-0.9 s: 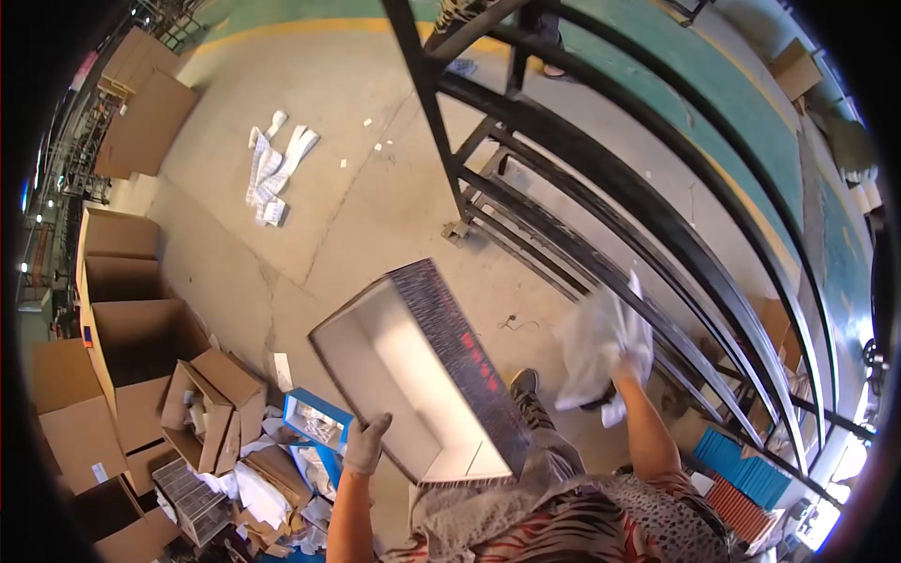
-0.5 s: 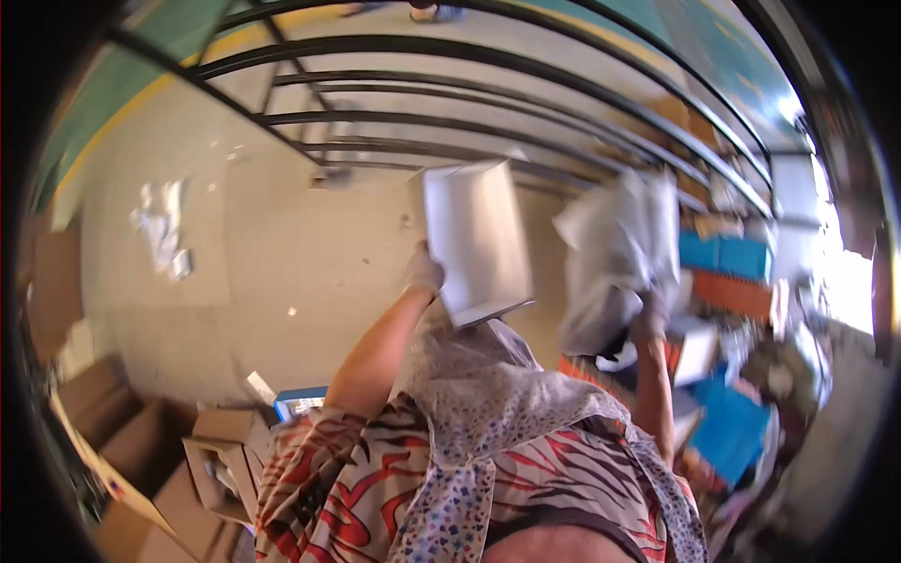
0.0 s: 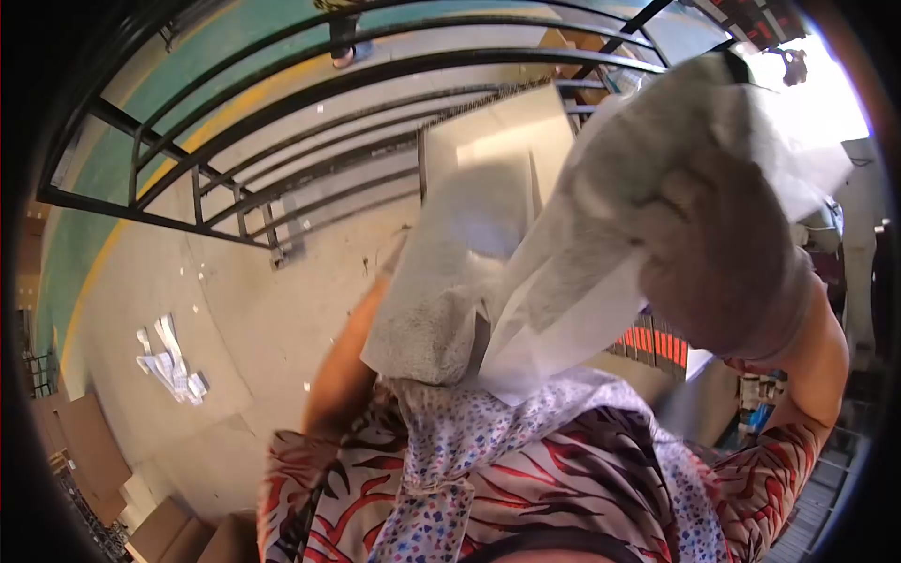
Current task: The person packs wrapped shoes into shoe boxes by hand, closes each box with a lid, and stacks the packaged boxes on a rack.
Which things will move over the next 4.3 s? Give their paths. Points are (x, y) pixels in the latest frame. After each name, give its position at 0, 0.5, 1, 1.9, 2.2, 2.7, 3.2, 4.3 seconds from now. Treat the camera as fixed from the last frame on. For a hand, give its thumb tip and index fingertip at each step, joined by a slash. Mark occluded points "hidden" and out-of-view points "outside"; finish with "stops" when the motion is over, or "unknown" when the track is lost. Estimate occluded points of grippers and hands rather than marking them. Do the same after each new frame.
black shoe box with white interior: (496, 190) (520, 191) (572, 217) (545, 211) (593, 207) (654, 250) (501, 379) (355, 304)
pair of shoes in white wrapping: (563, 246) (596, 202) (601, 205) (549, 211) (595, 203) (664, 248) (532, 378) hidden
black and red shoe box lid: hidden hidden hidden (693, 240) (713, 233) (709, 135) (660, 189) (355, 304)
left hand: (445, 247)/(444, 235) (461, 227)/(465, 225) (521, 172)/(522, 165) (536, 160)/(496, 133) (573, 157)/(554, 157) (675, 171)/(652, 105) (509, 292)/(452, 164) (292, 447)/(268, 393)
right hand: (671, 252)/(664, 226) (665, 220)/(654, 216) (629, 122)/(629, 82) (677, 263)/(678, 262) (712, 245)/(711, 240) (687, 148)/(674, 147) (576, 102)/(554, 103) (641, 438)/(615, 422)

